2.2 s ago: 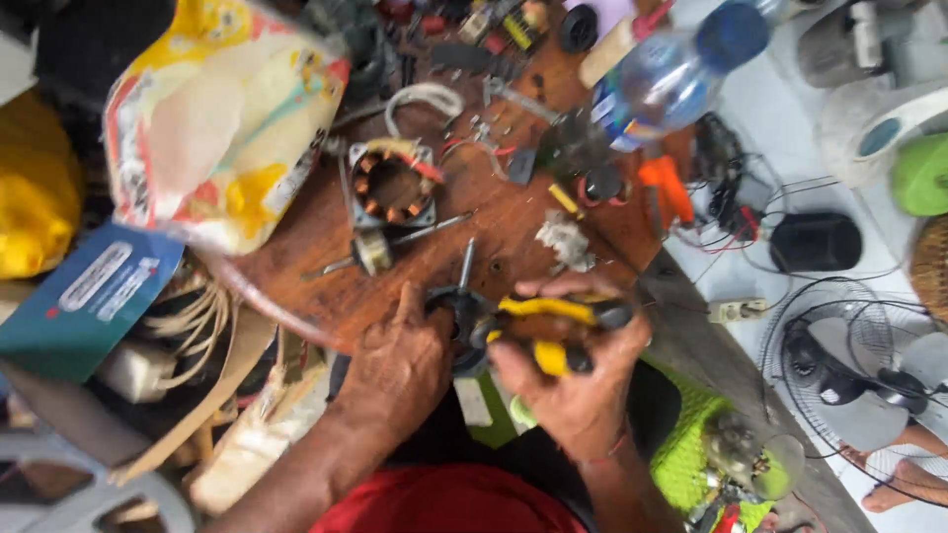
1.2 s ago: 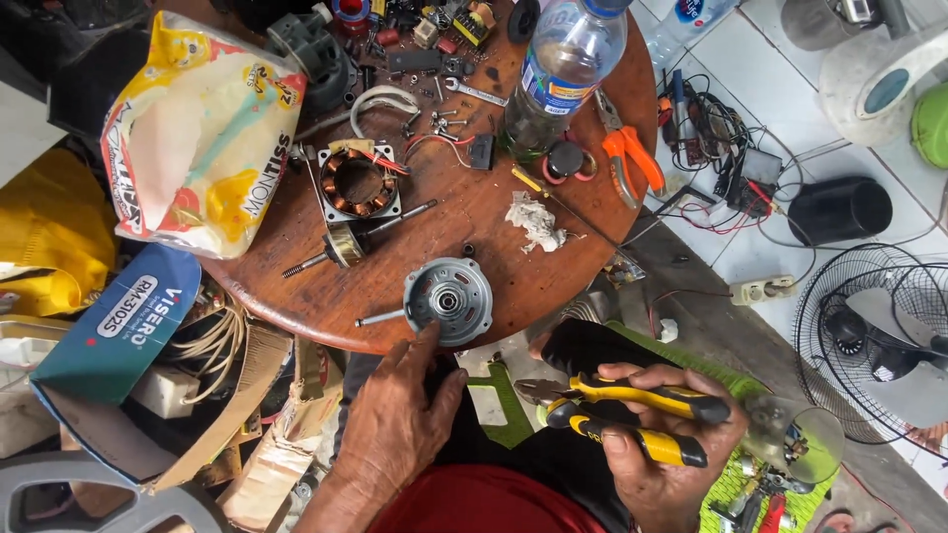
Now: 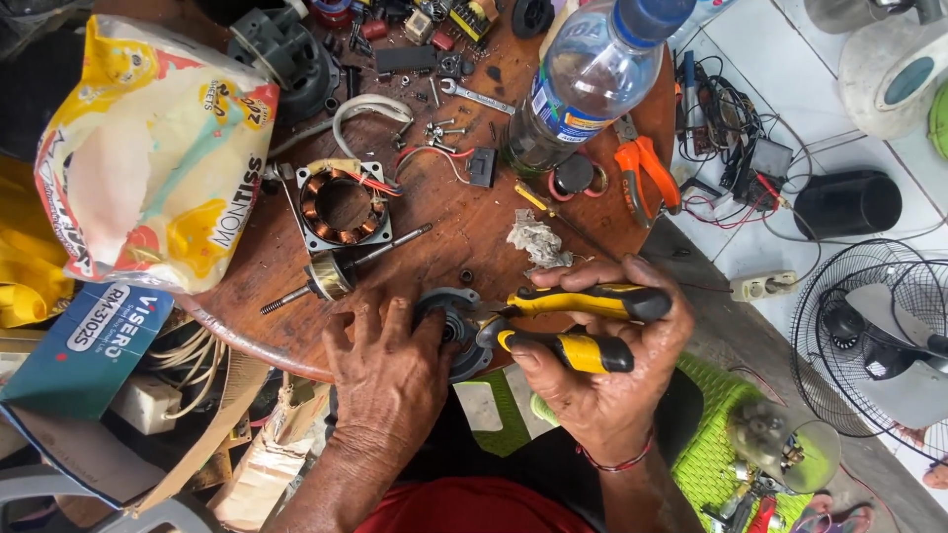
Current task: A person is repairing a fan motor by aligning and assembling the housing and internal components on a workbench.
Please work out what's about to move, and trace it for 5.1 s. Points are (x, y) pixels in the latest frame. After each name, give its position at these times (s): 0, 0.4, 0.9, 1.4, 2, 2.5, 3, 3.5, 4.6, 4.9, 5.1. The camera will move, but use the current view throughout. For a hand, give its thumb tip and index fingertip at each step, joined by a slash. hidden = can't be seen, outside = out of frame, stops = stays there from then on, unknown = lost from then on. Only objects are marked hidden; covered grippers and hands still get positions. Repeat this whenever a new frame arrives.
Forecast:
yellow and black pliers: (563, 326) (551, 327) (548, 332) (530, 329) (534, 340) (653, 486) (592, 467) (708, 465) (499, 372) (510, 355) (501, 354)
right hand: (524, 345)/(627, 270) (504, 347)/(605, 263) (495, 352)/(580, 276) (496, 356)/(593, 291) (496, 370)/(569, 299) (674, 470)/(644, 429) (591, 475)/(566, 445) (697, 455)/(703, 408) (470, 336)/(480, 308) (469, 334)/(477, 307) (458, 324)/(466, 299)

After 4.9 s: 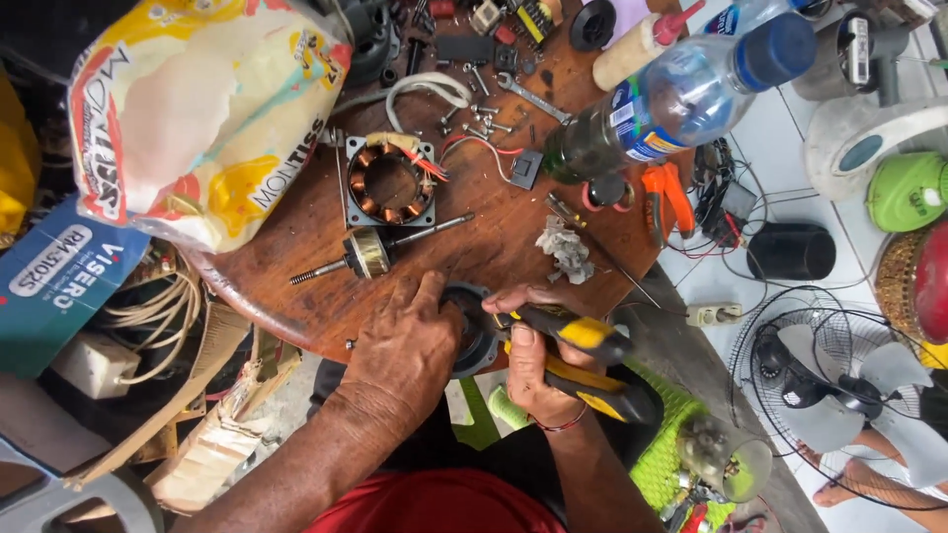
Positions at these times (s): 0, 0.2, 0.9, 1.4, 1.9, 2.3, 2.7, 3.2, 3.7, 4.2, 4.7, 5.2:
yellow and black pliers: (563, 352) (552, 351) (546, 346) (687, 471) (658, 477) (699, 473) (635, 385) (582, 344) (592, 341) (586, 323) (583, 340) (568, 327)
left hand: (443, 329)/(440, 332) (441, 330)/(440, 327) (435, 335)/(442, 333) (446, 349)/(434, 336) (450, 373)/(445, 325) (449, 357)/(446, 321) (455, 350)/(456, 324) (453, 346)/(450, 322) (451, 339)/(447, 317) stops
right hand: (523, 328)/(532, 302) (511, 317)/(519, 293) (514, 320)/(500, 305) (662, 441)/(665, 410) (617, 452)/(622, 418) (659, 444)/(679, 390) (598, 367)/(603, 335) (544, 322)/(560, 278) (549, 313)/(551, 281) (539, 296)/(536, 281) (539, 320)/(520, 314) (520, 301)/(519, 293)

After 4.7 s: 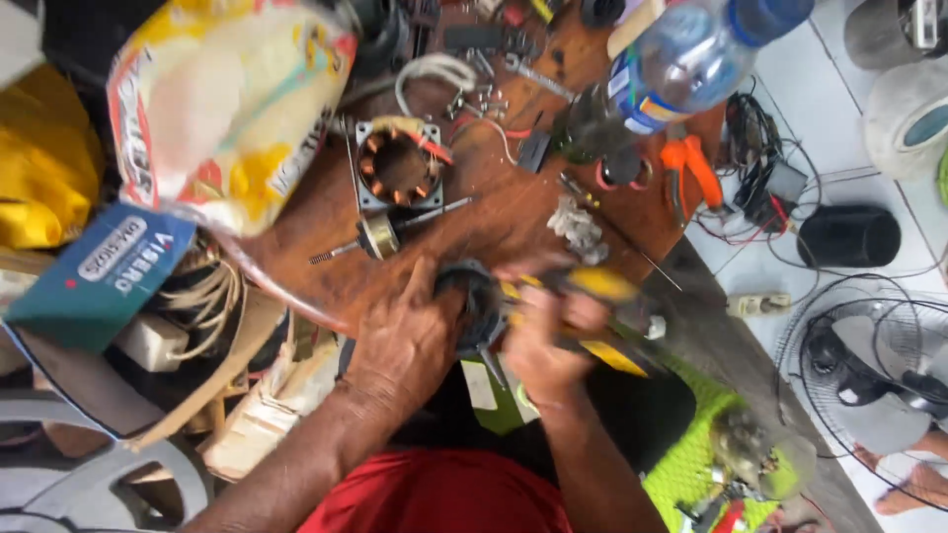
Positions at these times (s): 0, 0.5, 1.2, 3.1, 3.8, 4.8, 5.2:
yellow and black pliers: (575, 314) (560, 301) (646, 359) (703, 518) stops
grey motor end housing: (465, 306) (469, 303) (465, 308) (457, 353) (496, 469) (498, 453) (559, 424)
left hand: (462, 326)/(463, 301) (466, 321)/(464, 296) (464, 329)/(459, 307) (453, 353)/(454, 315) (482, 462)/(497, 414) (449, 495)/(511, 403) (400, 273)/(377, 217)
right hand: (532, 295)/(516, 290) (515, 277)/(515, 269) (602, 325)/(603, 326) unknown

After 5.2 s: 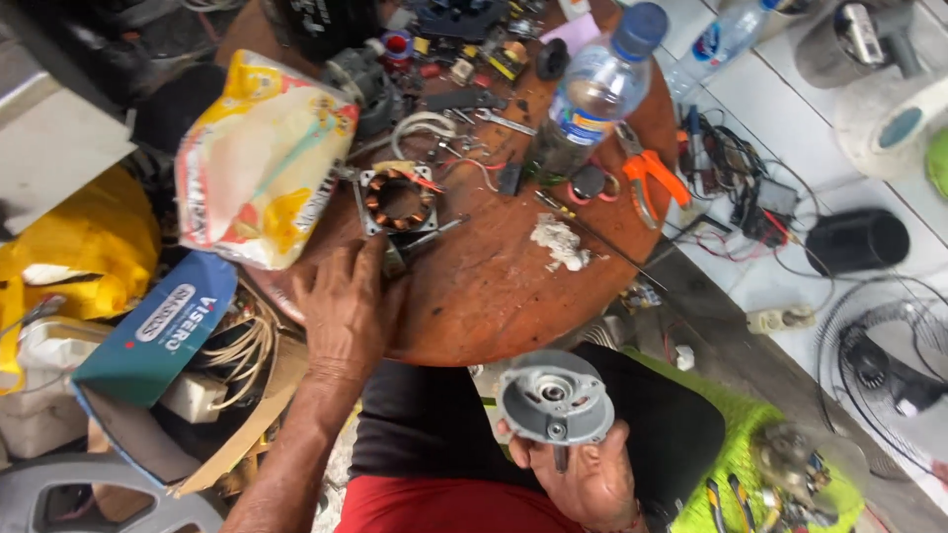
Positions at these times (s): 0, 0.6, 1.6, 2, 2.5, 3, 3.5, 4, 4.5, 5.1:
grey motor end housing: (555, 397) (615, 357) (676, 395) (715, 423) (673, 401) (665, 408) (675, 426) (687, 451) (670, 456) (649, 441)
rotor with steel shaft: (388, 258) (442, 347) (514, 383) (551, 401) (531, 442) (528, 434) (529, 426) (518, 424) stops
left hand: (405, 282)/(382, 234) (461, 383)/(438, 325) outside/(590, 454) (565, 449)/(549, 376) (561, 489)/(527, 424) (558, 492)/(524, 418) (543, 485)/(533, 417) (531, 473)/(527, 409) (540, 480)/(535, 411) (534, 477)/(522, 406)
right hand: (625, 424)/(539, 380) (670, 400)/(615, 342) (752, 447)/(683, 377) (794, 491)/(718, 400) (748, 457)/(671, 394) (709, 483)/(678, 367) (693, 509)/(685, 374) (687, 512)/(678, 369) outside/(664, 385) (653, 529)/(637, 373)

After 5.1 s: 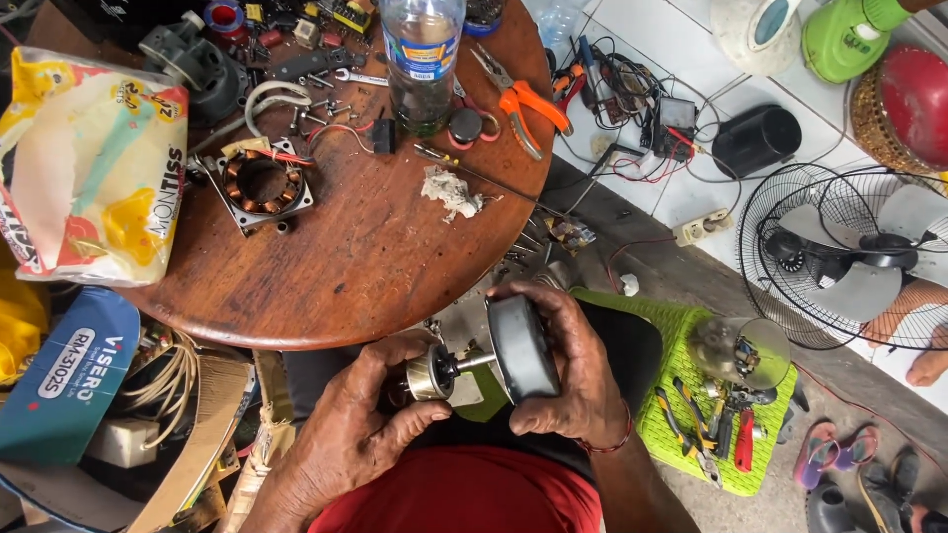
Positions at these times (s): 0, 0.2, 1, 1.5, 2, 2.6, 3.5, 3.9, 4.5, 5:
grey motor end housing: (521, 349) (511, 352) (454, 373) (441, 369) (441, 368) (457, 336) (426, 332) (421, 283) (431, 292) (467, 318)
rotor with steel shaft: (430, 372) (438, 374) (470, 371) (452, 364) (453, 364) (437, 347) (412, 342) (399, 296) (412, 305) (449, 329)
left hand: (439, 417)/(419, 353) (445, 416)/(422, 353) (435, 416)/(426, 352) (423, 418)/(415, 355) (420, 417)/(411, 366) (446, 374)/(426, 325) (238, 363)/(283, 372) (211, 280)/(200, 248) (238, 223)/(204, 138) (321, 192)/(227, 122)
right hand: (524, 427)/(510, 291) (514, 429)/(504, 294) (440, 439)/(463, 311) (420, 434)/(456, 307) (421, 433)/(451, 307) (475, 345)/(444, 352) (458, 319)/(415, 336) (432, 289)/(422, 291) (439, 290)/(426, 310) (481, 320)/(460, 295)

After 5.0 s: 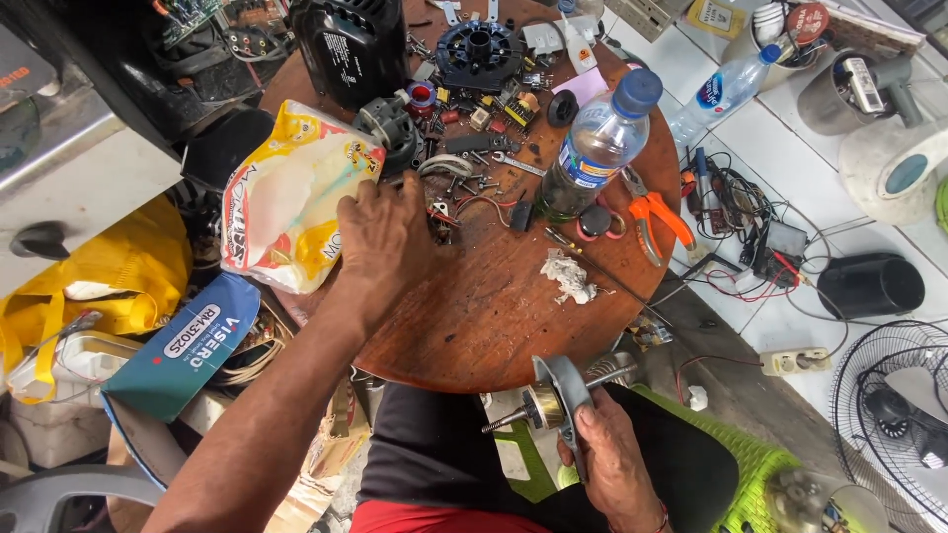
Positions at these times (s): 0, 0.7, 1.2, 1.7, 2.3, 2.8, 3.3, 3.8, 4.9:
grey motor end housing: (564, 400) (576, 421) (575, 424) (577, 404) (655, 369) (600, 345) (578, 349) (572, 338) (542, 356)
rotor with steel shaft: (544, 406) (555, 429) (555, 430) (559, 411) (619, 360) (572, 336) (554, 340) (543, 338) (541, 346)
copper coil stator with wires: (427, 225) (424, 232) (428, 245) (421, 238) (485, 315) (505, 323) (521, 330) (527, 332) (542, 346)
left hand: (462, 250)/(407, 178) (462, 255)/(418, 206) (462, 284)/(421, 214) (385, 209)/(442, 216) (410, 283)/(507, 264) (484, 334)/(482, 258) (519, 366)/(507, 277) (543, 380)/(503, 292) (451, 365)/(474, 362)
right hand: (582, 409)/(557, 373) (599, 433)/(563, 406) (596, 429)/(565, 412) (607, 412)/(570, 378) (662, 409)/(657, 348) (604, 375)/(591, 332) (575, 374)/(591, 313) (578, 366)/(584, 322) (598, 343)/(536, 332)

